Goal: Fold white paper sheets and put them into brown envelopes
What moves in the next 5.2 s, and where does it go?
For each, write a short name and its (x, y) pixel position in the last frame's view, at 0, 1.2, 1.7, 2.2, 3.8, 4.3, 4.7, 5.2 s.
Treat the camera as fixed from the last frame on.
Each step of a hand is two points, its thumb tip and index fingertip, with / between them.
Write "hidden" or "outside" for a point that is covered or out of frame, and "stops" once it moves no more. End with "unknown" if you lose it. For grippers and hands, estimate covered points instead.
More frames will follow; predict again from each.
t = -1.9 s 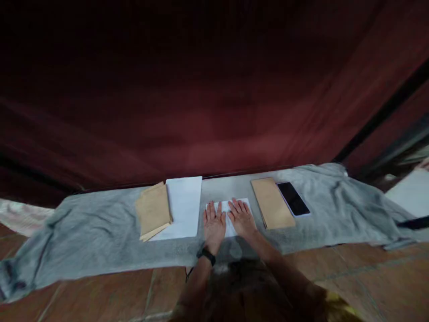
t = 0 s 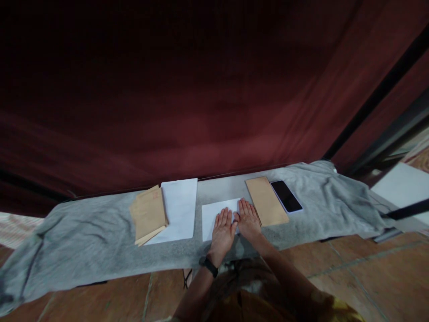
left hand: (234, 224)/(232, 212) (220, 218)/(214, 206) (219, 218)/(214, 207) (219, 218)/(214, 207) (219, 234)/(216, 220) (219, 233)/(216, 220) (226, 239)/(221, 221) (223, 226)/(225, 218)
right hand: (237, 215)/(240, 202) (228, 215)/(229, 204) (227, 216)/(225, 205) (232, 216)/(234, 203) (246, 220)/(246, 214) (247, 220)/(248, 220) (245, 220)/(243, 224) (246, 218)/(243, 219)

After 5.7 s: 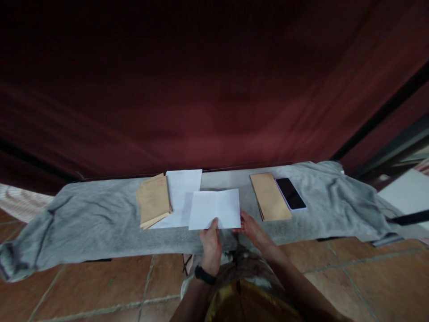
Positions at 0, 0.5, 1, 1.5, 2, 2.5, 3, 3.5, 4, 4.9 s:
folded white paper sheet: (215, 209) (229, 213) stops
left hand: (214, 218)/(212, 213) (235, 229)/(239, 234) (231, 232)/(230, 220) (229, 223)/(229, 209) (223, 220)/(218, 206) (226, 219)/(221, 204) (227, 221)/(222, 206) (229, 221)/(223, 205) (231, 221)/(229, 207) (226, 212)/(227, 200)
right hand: (241, 211)/(231, 213) (250, 211)/(249, 204) (252, 215)/(250, 205) (231, 218)/(227, 208) (236, 218)/(238, 204) (237, 218)/(239, 203) (236, 218)/(239, 203) (237, 218)/(239, 203) (237, 217)/(241, 203) (228, 211)/(227, 201)

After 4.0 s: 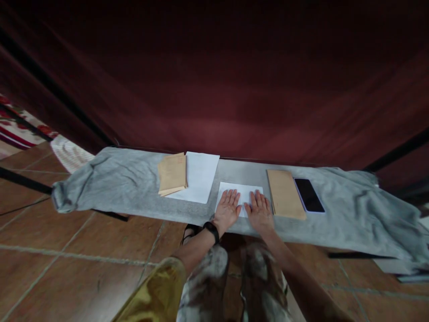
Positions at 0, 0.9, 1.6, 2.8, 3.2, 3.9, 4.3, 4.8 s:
left hand: (241, 207)/(240, 194) (237, 198)/(239, 188) (228, 196)/(226, 184) (244, 204)/(242, 192) (244, 205)/(244, 192) (240, 200)/(235, 187) (231, 201)/(228, 188) (240, 216)/(244, 207)
right hand: (247, 205)/(252, 193) (238, 198)/(239, 188) (250, 199)/(256, 187) (249, 201)/(249, 189) (245, 201)/(243, 190) (247, 200)/(248, 187) (251, 198)/(255, 187) (256, 191)/(255, 187)

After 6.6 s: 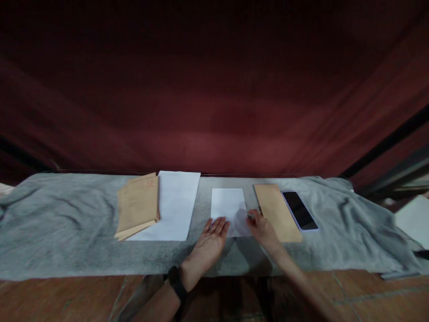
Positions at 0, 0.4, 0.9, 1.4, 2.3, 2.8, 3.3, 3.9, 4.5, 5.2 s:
left hand: (221, 239)/(230, 226) (225, 247)/(230, 230) (233, 220)/(228, 204) (224, 206)/(220, 195) (228, 204)/(224, 193) (220, 216)/(217, 201) (228, 239)/(226, 218) (224, 243)/(222, 222) (214, 242)/(226, 230) (219, 218)/(218, 212)

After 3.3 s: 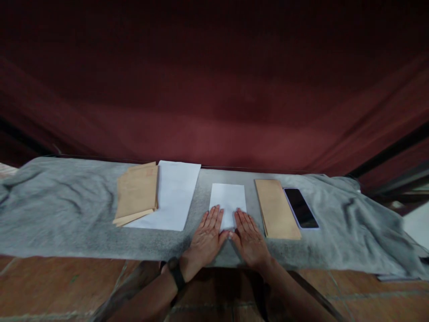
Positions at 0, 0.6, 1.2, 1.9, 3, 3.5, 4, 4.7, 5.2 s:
folded white paper sheet: (228, 208) (228, 210) (228, 209) (229, 197) (228, 212) (220, 210) (226, 213) stops
left hand: (225, 232)/(224, 211) (220, 236)/(220, 216) (210, 234)/(224, 223) (216, 212)/(216, 205) (209, 211)/(208, 205) unknown
right hand: (231, 234)/(235, 214) (243, 228)/(246, 212) (253, 224)/(244, 210) (249, 206)/(245, 210) (244, 200)/(238, 196) (231, 205)/(226, 195) (224, 215)/(225, 201) (230, 212)/(231, 198) (239, 214)/(245, 200)

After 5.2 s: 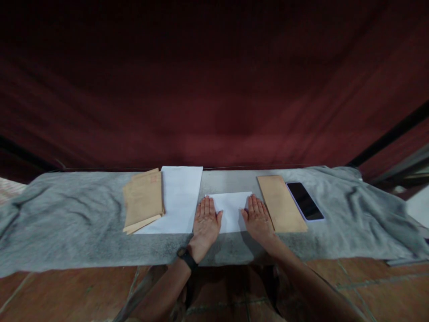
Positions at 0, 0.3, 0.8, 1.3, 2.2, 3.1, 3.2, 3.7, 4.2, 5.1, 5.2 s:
folded white paper sheet: (231, 212) (229, 212) (229, 212) (229, 212) (230, 212) (243, 188) (242, 188) (229, 208) (232, 211) stops
left hand: (219, 212)/(211, 199) (231, 211)/(228, 197) (226, 210)/(222, 196) (217, 213)/(211, 199) (214, 210)/(210, 202) (220, 203)/(221, 201) (225, 207)/(225, 202) (214, 209)/(211, 194) (212, 207)/(208, 189) (233, 213)/(233, 199) (232, 211)/(233, 198)
right hand: (245, 212)/(250, 198) (238, 208)/(237, 196) (235, 208)/(237, 195) (241, 211)/(247, 197) (240, 223)/(244, 207) (262, 194)/(250, 186) (265, 193)/(250, 186) (254, 208)/(254, 200) (257, 220)/(253, 205) (236, 210)/(234, 199) (233, 210)/(231, 199)

